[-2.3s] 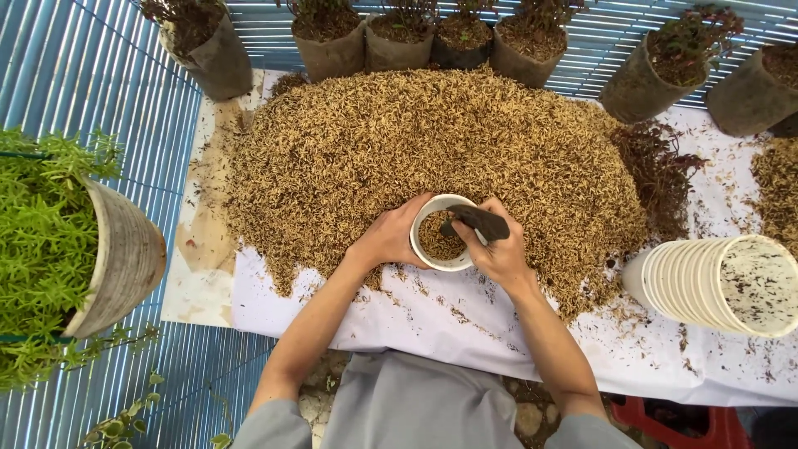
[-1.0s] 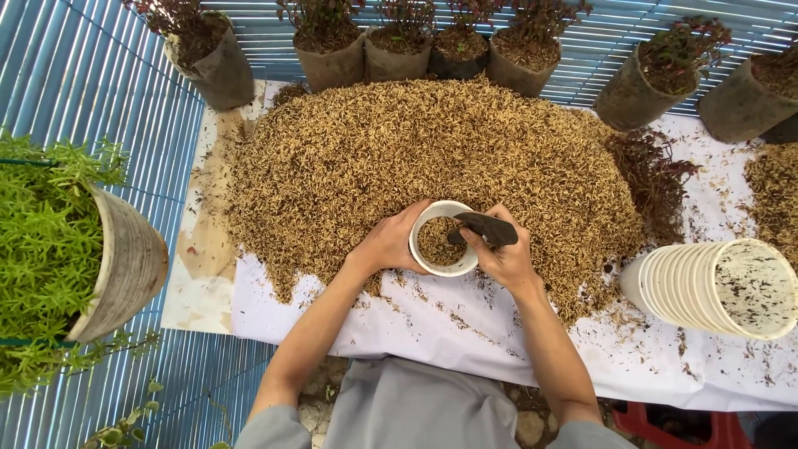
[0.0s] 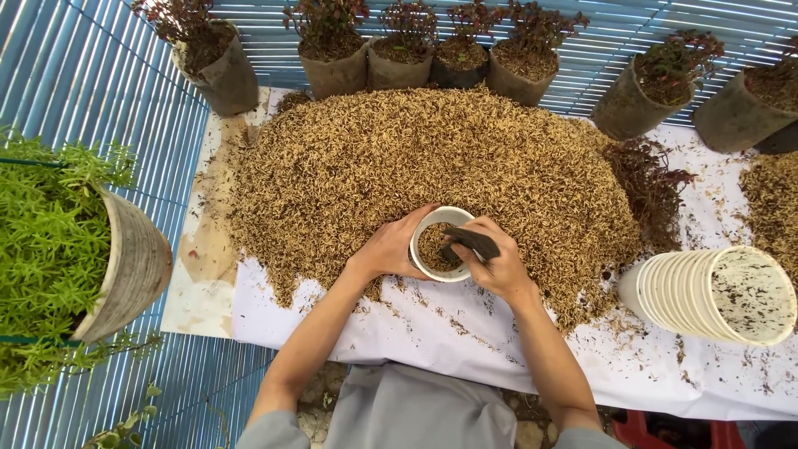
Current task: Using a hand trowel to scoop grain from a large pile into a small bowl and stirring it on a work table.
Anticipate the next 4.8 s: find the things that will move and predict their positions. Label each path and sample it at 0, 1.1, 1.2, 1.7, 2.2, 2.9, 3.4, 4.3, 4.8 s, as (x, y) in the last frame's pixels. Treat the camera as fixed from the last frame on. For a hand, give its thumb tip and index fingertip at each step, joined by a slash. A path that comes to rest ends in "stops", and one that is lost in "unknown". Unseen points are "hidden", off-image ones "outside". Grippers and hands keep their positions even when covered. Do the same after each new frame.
dark hand trowel: (470, 243) (473, 236) (466, 243) (458, 241) (480, 230) (468, 245) (478, 229) (485, 240) (480, 240)
right hand: (456, 241)/(450, 240) (456, 241)/(452, 236) (450, 251)/(447, 245) (442, 243)/(439, 236) (463, 230)/(460, 225) (453, 245)/(449, 243) (463, 230)/(461, 226) (470, 233)/(467, 234) (463, 237)/(462, 238)

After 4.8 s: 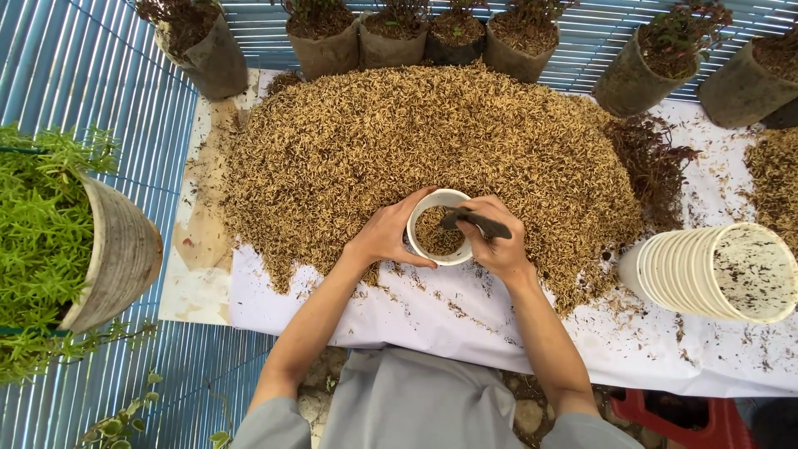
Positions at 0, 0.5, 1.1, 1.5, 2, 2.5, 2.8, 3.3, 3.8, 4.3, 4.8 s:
dark hand trowel: (476, 222) (473, 219) (468, 216) (475, 219) (473, 218) (457, 219) (468, 217) (466, 216) (454, 218) (470, 220) (460, 237)
right hand: (459, 219)/(458, 220) (456, 216)/(453, 218) (453, 216)/(451, 216) (464, 217)/(462, 213) (461, 217)/(460, 216) (445, 214)/(445, 217) (454, 211)/(454, 216) (454, 211)/(453, 215) (441, 213)/(444, 218) (455, 219)/(457, 222) (439, 235)/(441, 237)

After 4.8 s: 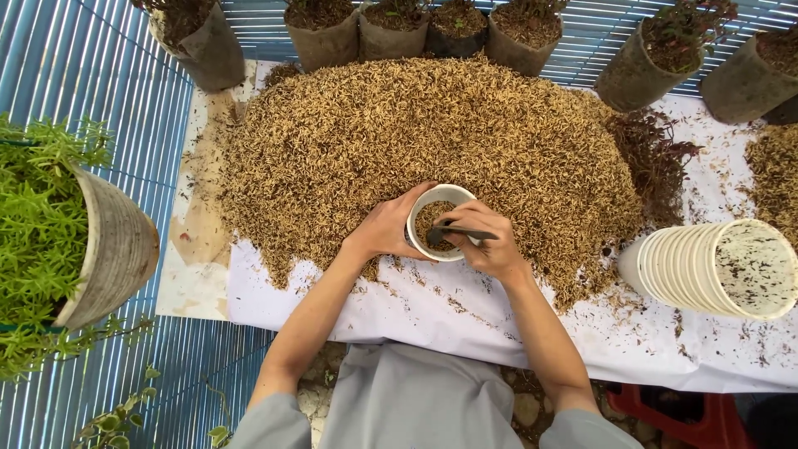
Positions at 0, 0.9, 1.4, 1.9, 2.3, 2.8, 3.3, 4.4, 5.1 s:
dark hand trowel: (461, 232) (481, 212) (483, 219) (473, 222) (462, 210) (555, 123) (536, 156) (512, 161) (506, 148)
right hand: (440, 230)/(442, 232) (464, 208)/(463, 211) (465, 219)/(461, 216) (458, 221)/(453, 217) (451, 208)/(445, 209) (547, 141)/(538, 123) (550, 161)/(569, 156) (544, 170)/(538, 171) (528, 159)/(531, 179)

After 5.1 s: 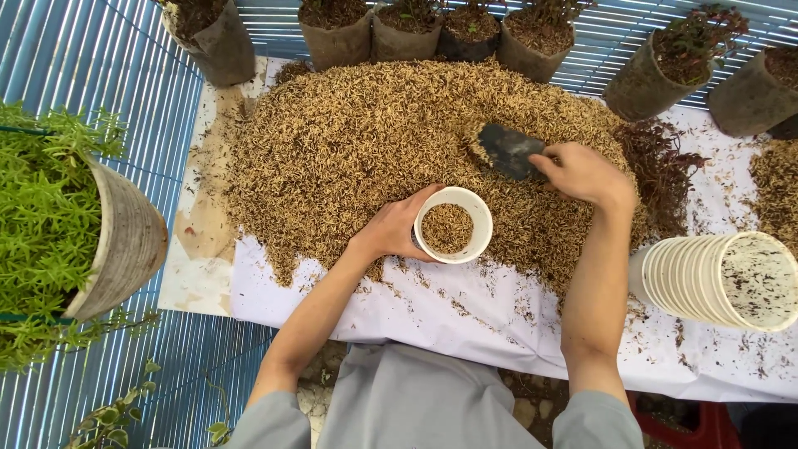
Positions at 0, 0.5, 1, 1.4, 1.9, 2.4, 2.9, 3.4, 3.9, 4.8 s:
dark hand trowel: (516, 152) (510, 198) (482, 213) (482, 219) (480, 214) (486, 214) (496, 227) (478, 235) (465, 214) (490, 208)
right hand: (537, 163)/(540, 183) (532, 209)/(533, 203) (458, 221)/(451, 187) (455, 220)/(445, 210) (455, 215)/(446, 203) (471, 215)/(462, 206) (476, 227)/(467, 218) (460, 236)/(449, 226) (448, 217)/(438, 207) (470, 210)/(462, 202)

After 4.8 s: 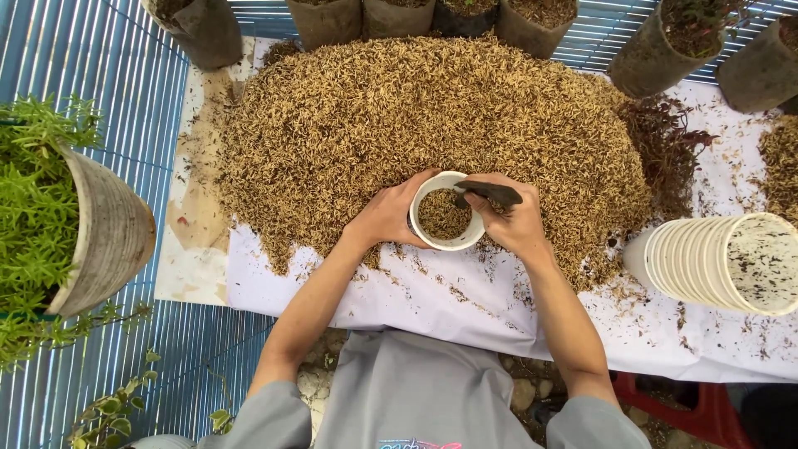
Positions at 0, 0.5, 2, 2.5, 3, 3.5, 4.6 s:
dark hand trowel: (487, 193) (477, 213) (489, 203) (479, 217) (460, 204) (464, 192) (492, 200)
right hand: (467, 196)/(459, 188) (462, 216)/(453, 208) (474, 205)/(463, 197) (456, 220)/(446, 211) (440, 208)/(430, 199) (448, 195)/(438, 186) (471, 202)/(465, 195)

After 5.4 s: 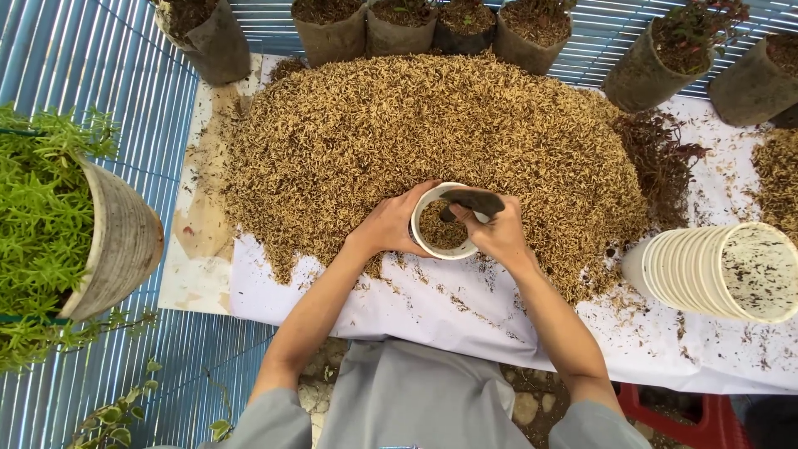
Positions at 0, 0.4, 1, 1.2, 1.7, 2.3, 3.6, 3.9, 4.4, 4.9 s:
dark hand trowel: (471, 202) (483, 209) (481, 233) (472, 233) (450, 207) (466, 195) (476, 204) (479, 190) (483, 193) (464, 203)
right hand: (456, 209)/(447, 201) (468, 212)/(460, 203) (463, 237)/(455, 228) (454, 235)/(446, 228) (433, 213)/(426, 206) (450, 201)/(445, 196) (457, 206)/(450, 199) (462, 190)/(458, 189) (461, 190)/(455, 186) (448, 205)/(438, 195)

